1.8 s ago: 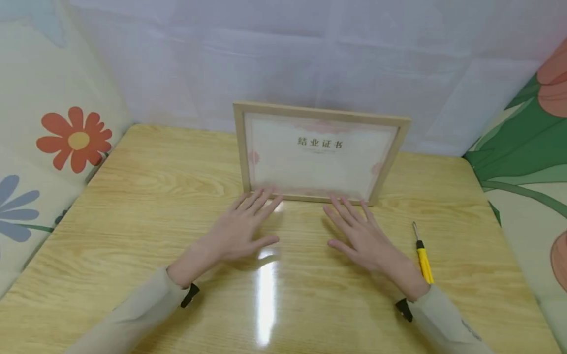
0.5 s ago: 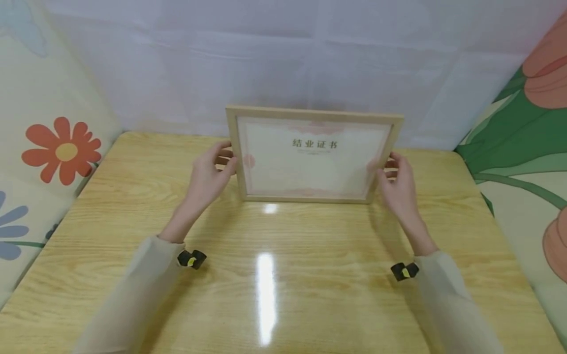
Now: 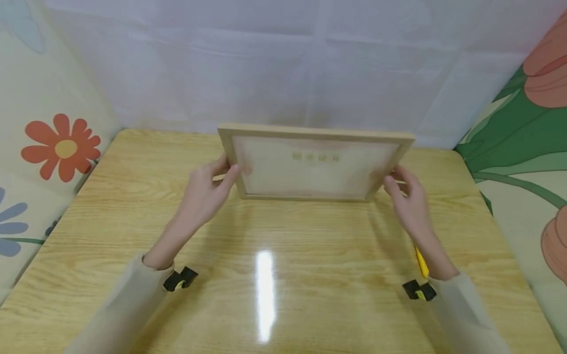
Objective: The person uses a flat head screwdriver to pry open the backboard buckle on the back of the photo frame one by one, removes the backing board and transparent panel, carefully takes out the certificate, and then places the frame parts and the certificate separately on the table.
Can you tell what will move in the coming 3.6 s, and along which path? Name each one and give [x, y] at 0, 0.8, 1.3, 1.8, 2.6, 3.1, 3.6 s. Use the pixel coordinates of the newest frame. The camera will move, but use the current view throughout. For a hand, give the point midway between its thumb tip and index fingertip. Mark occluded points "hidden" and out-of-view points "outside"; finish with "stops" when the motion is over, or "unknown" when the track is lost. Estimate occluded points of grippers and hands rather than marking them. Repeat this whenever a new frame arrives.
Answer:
wooden photo frame: [312, 165] [310, 234] [305, 224] [307, 213] stops
black backing board with stand: hidden [311, 234] [304, 224] [307, 211] stops
left hand: [224, 161] [209, 234] [218, 243] [225, 237] [229, 198] [235, 201] [246, 209]
right hand: [368, 169] [375, 240] [357, 245] [352, 236] [360, 236] [404, 248] unknown

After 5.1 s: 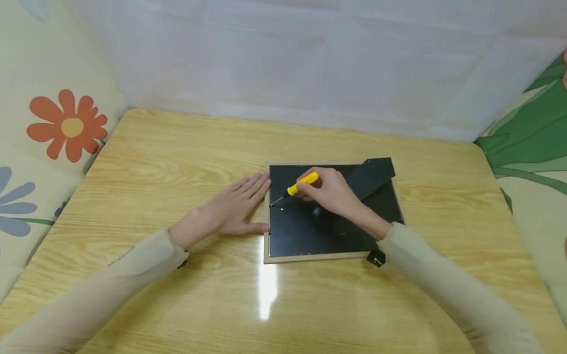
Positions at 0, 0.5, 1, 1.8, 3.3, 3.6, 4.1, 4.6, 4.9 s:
yellow-handled screwdriver: [297, 187] [298, 190] [277, 184] [306, 176] [300, 213] [289, 209] [264, 200] [271, 195] [338, 196]
right hand: [279, 188] [278, 190] [258, 186] [285, 176] [286, 212] [273, 210] [246, 202] [252, 197] [316, 189]

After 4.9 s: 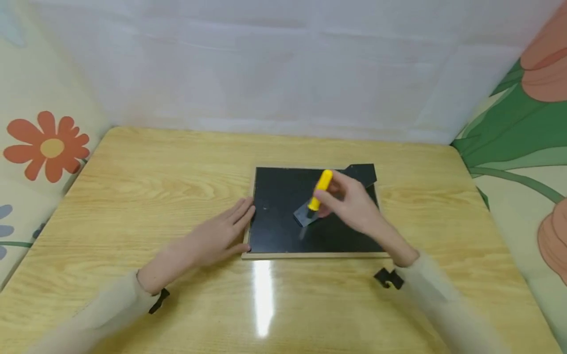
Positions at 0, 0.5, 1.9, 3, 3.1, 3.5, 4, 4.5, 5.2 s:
wooden photo frame: [316, 210] [320, 212] [316, 230] [317, 237] stops
black backing board with stand: [316, 209] [320, 211] [315, 229] [317, 235] stops
yellow-handled screwdriver: [316, 201] [379, 212] [391, 214] [397, 237] [385, 218] [302, 234] [303, 238] [295, 240] [280, 233]
left hand: [237, 227] [260, 266] [263, 260] [247, 227] [250, 230] [251, 239] stops
right hand: [295, 195] [353, 207] [362, 198] [367, 224] [358, 211] [292, 232] [291, 237] [283, 238] [263, 232]

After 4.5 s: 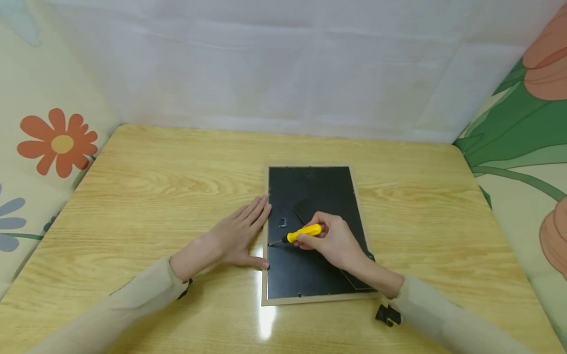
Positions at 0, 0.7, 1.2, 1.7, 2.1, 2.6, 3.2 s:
wooden photo frame: [317, 232] [317, 232] [317, 232] [317, 232] [317, 232] [318, 233] [309, 248]
black backing board with stand: [317, 230] [317, 230] [317, 230] [317, 230] [317, 230] [318, 231] [309, 247]
yellow-handled screwdriver: [296, 236] [281, 228] [267, 221] [329, 209] [369, 209] [366, 215] [384, 269]
right hand: [284, 234] [265, 227] [249, 220] [311, 201] [333, 192] [332, 195] [349, 235]

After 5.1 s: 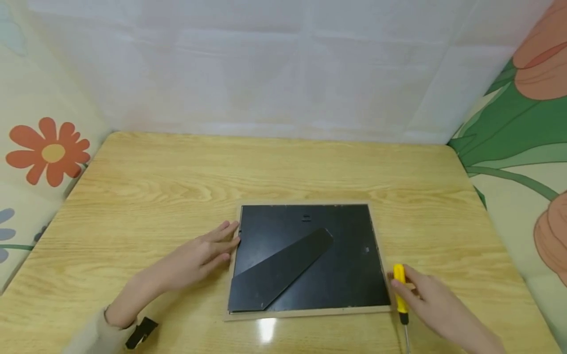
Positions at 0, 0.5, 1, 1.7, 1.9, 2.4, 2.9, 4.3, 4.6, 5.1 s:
yellow-handled screwdriver: [402, 305] [300, 217] [267, 218] [258, 219] [256, 214] [247, 211] [229, 208] [438, 248] [436, 265] [419, 274]
left hand: [218, 243] [222, 225] unknown
right hand: [369, 279] [291, 214] [259, 216] [248, 218] [242, 212] [231, 210] [213, 210] [420, 250] [417, 269] [401, 289]

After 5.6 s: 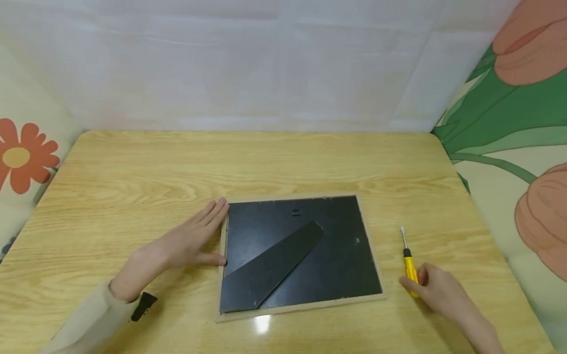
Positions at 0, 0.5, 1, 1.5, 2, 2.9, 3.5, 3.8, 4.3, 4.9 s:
black backing board with stand: [299, 252] [299, 252] [299, 252] [299, 253] [300, 252] [309, 241] [311, 242] [312, 242] [316, 243] [325, 214]
left hand: [212, 230] [213, 234] [218, 245] [211, 254] [210, 254] [213, 252] [217, 257] [216, 261] unknown
right hand: [390, 280] [396, 253] [318, 226] [298, 229] [295, 230] [304, 219] [339, 205] [351, 219] [357, 223] [369, 215]

